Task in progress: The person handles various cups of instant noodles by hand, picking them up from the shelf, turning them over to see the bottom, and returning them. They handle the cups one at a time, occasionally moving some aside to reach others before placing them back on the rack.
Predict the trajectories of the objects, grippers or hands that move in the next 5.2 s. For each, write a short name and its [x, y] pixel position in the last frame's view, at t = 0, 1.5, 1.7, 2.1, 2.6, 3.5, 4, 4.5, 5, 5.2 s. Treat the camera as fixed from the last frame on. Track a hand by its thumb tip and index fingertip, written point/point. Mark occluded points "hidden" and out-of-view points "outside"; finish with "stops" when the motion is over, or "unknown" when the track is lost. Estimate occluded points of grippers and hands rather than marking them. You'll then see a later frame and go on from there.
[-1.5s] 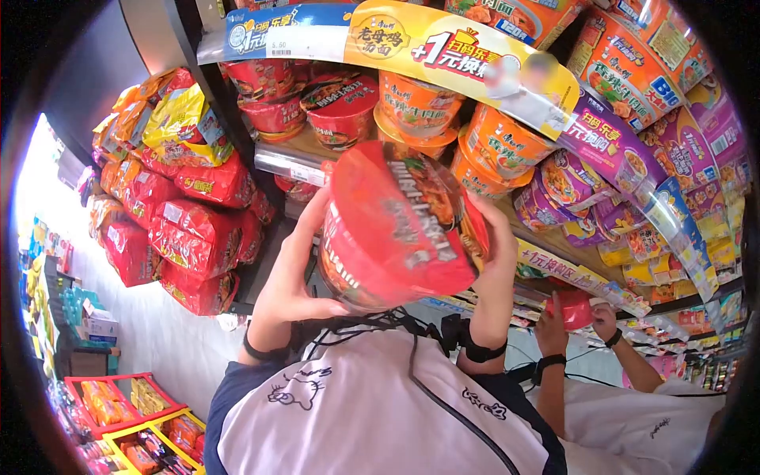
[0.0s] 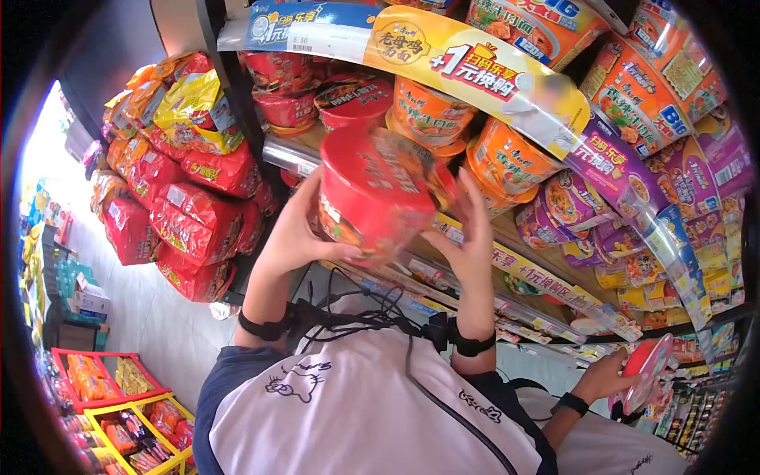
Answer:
red instant noodle cup: [380, 192] [345, 82] stops
orange instant noodle cup: [431, 112] [431, 112] [434, 114] [398, 141] [399, 218] [415, 238] [409, 237] [398, 142] [425, 115] [426, 114]
left hand: [360, 254]/[337, 159] [419, 135]/[379, 78] [448, 135]/[398, 70] [390, 196]/[343, 118] [367, 284]/[342, 164] [244, 224]/[314, 153] [341, 288]/[367, 179] [373, 203]/[361, 131] [436, 134]/[406, 79] [436, 138]/[398, 77]
right hand: [418, 232]/[453, 175] [410, 202]/[409, 197] [410, 202]/[409, 197] [409, 205]/[409, 197] [428, 232]/[429, 214] [442, 274]/[417, 278] [436, 285]/[495, 240] [444, 268]/[466, 233] [497, 240]/[511, 220] [523, 175]/[567, 172]

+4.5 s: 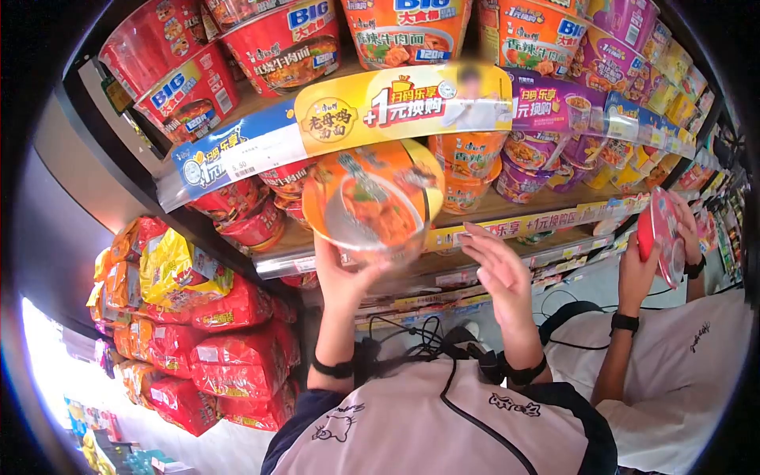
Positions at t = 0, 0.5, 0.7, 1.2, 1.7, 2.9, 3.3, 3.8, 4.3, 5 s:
orange instant noodle cup: [374, 202] [377, 163] [376, 162] [378, 163] [366, 164] stops
orange instant noodle cup: [468, 154] [468, 154] [466, 153] [481, 169] [474, 221] [431, 239] [430, 235] [452, 261] [493, 224] [490, 166]
left hand: [388, 263]/[336, 211] [396, 173]/[340, 143] [397, 175]/[333, 145] [392, 180]/[330, 153] [440, 250]/[405, 228] [422, 335]/[363, 215] [419, 330]/[359, 215] [415, 297]/[346, 236] [439, 317]/[433, 249] [389, 227]/[342, 171]
right hand: [476, 275]/[475, 238] [499, 225]/[499, 201] [485, 160]/[515, 132] [486, 204]/[526, 146] [529, 226]/[502, 202] [474, 295]/[469, 311] [485, 282]/[481, 296] [513, 285]/[511, 255] [492, 285]/[500, 218] [478, 199]/[512, 159]

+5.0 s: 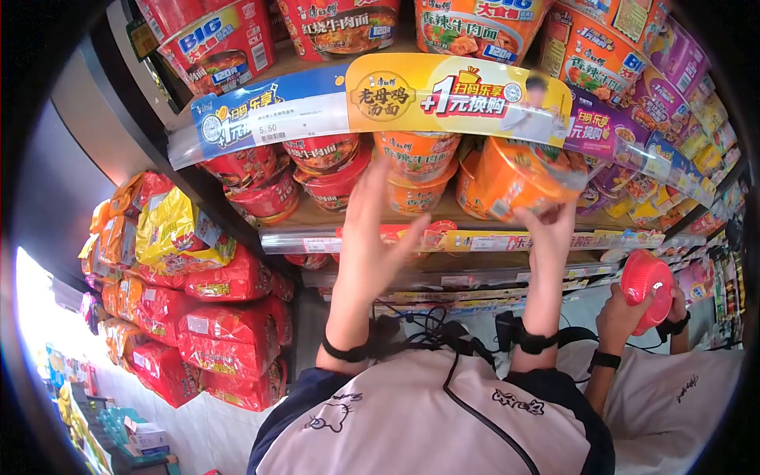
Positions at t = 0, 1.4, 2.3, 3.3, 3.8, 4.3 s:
orange instant noodle cup: [417, 154] [465, 282] [455, 257] [416, 159] [420, 156] [419, 151]
orange instant noodle cup: [530, 178] [506, 159] stops
left hand: [422, 223]/[385, 154] [395, 408]/[354, 253] [451, 332]/[393, 243] [434, 193]/[359, 139] [436, 172]/[367, 133] [440, 172]/[372, 134]
right hand: [513, 209]/[550, 175] [486, 306]/[483, 264] [487, 314]/[524, 207] [427, 242]/[428, 217] stops

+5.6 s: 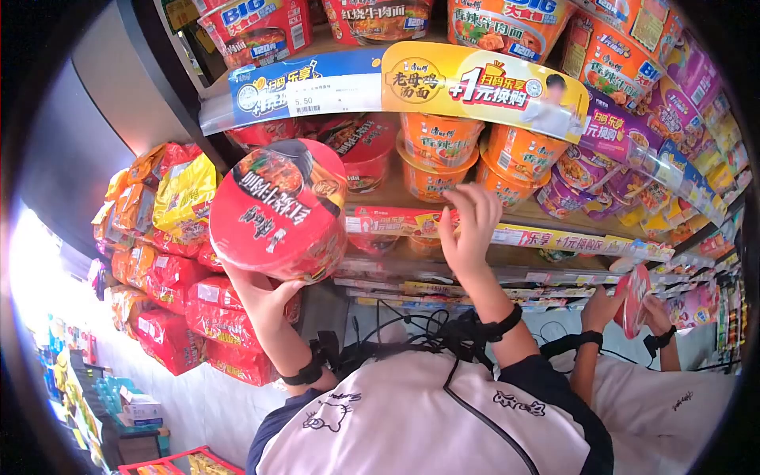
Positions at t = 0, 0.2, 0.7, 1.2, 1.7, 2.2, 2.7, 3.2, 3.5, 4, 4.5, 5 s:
red instant noodle cup: [281, 214] [277, 226] [307, 241] [409, 224] [435, 234] [422, 221] [320, 172] [335, 137] [346, 132] stops
orange instant noodle cup: [441, 138] [441, 138] [441, 138] [441, 138] [441, 138] [441, 138] [441, 138] [441, 138] [431, 138] [433, 164] [417, 250] [416, 250]
left hand: [303, 278]/[230, 228] [300, 296]/[241, 237] [320, 286]/[274, 211] [317, 360]/[285, 217] [350, 395]/[305, 225] [400, 301]/[341, 196] [353, 218]/[302, 182] [362, 145]/[296, 124] [371, 138]/[303, 119] [371, 196]/[370, 162] [361, 225]/[336, 197] [400, 273]/[349, 217]
right hand: [448, 210]/[450, 192] [448, 181]/[452, 162] [429, 235]/[446, 186] [435, 295]/[467, 206] [437, 258]/[443, 199] [461, 274]/[487, 186] [440, 208]/[451, 174] [453, 131]/[460, 112] [454, 123]/[458, 110] [484, 167]/[480, 157] [499, 221]/[480, 205] [483, 244]/[472, 203]

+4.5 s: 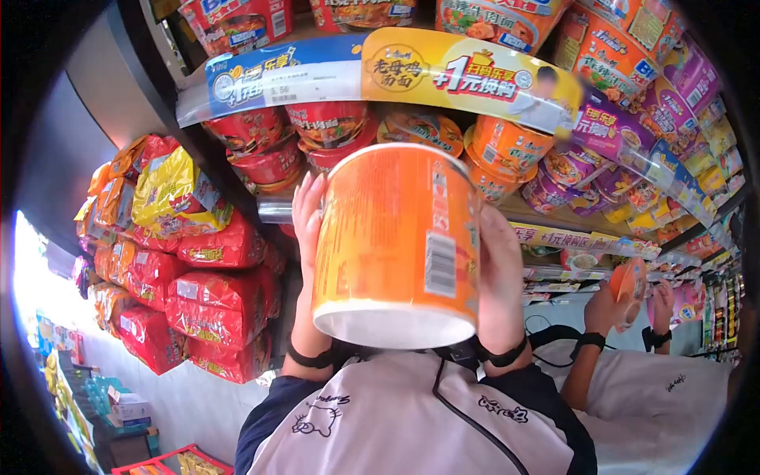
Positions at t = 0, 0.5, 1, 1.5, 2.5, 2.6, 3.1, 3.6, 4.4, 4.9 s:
red instant noodle cup: [328, 122] [328, 122] [328, 122] [328, 122] [305, 156] [304, 174] [347, 246] [369, 254] [390, 242] [301, 175]
orange instant noodle cup: [397, 246] [395, 246] [415, 273] [431, 179] [420, 133] stops
left hand: [339, 220]/[312, 190] [378, 270]/[324, 212] [369, 268]/[334, 249] [349, 205]/[317, 164] [335, 198]/[260, 152] [331, 240]/[251, 173] [246, 334]/[228, 206] [247, 352]/[239, 218] [351, 318]/[320, 198] [317, 240]/[274, 188]
right hand: [483, 216]/[463, 200] [466, 241]/[455, 198] [497, 253]/[445, 197] [449, 226]/[458, 159] [421, 133]/[466, 103] [419, 159]/[471, 118] [400, 264]/[403, 212] [399, 297]/[400, 248] [440, 271]/[453, 202] [391, 212]/[388, 200]

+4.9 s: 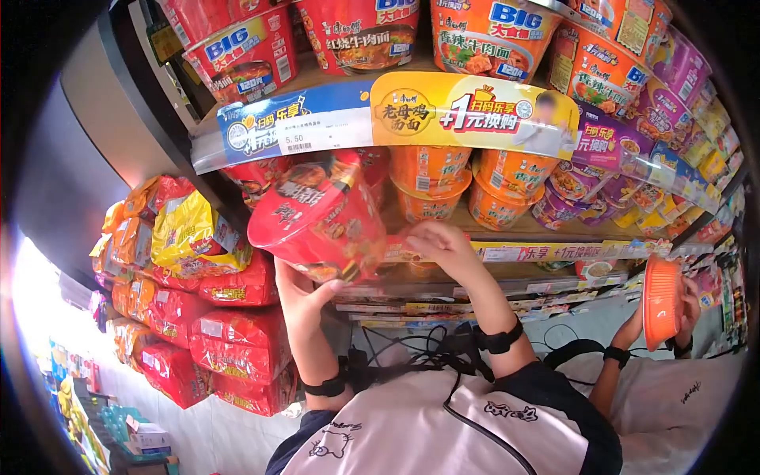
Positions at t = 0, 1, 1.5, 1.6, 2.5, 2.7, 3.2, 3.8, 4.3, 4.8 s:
red instant noodle cup: [321, 220] [339, 163] stops
orange instant noodle cup: [430, 170] [430, 170] [429, 166] [428, 167] [425, 282] [427, 283] [432, 233] [427, 170] stops
left hand: [341, 280]/[295, 231] [372, 193]/[302, 173] [384, 258]/[336, 218] [387, 267]/[339, 226] [377, 292]/[325, 240] [393, 292]/[333, 268] [381, 262]/[372, 233] [409, 262]/[390, 214] [414, 267]/[399, 219] [439, 245]/[441, 203]
right hand: [408, 247]/[405, 235] [404, 242]/[404, 250] [432, 177]/[478, 136] [430, 173]/[474, 132] [487, 269]/[459, 282] [472, 269]/[446, 272] [467, 287]/[468, 201] [425, 169]/[461, 131] [434, 168]/[474, 134] [516, 171]/[554, 148]

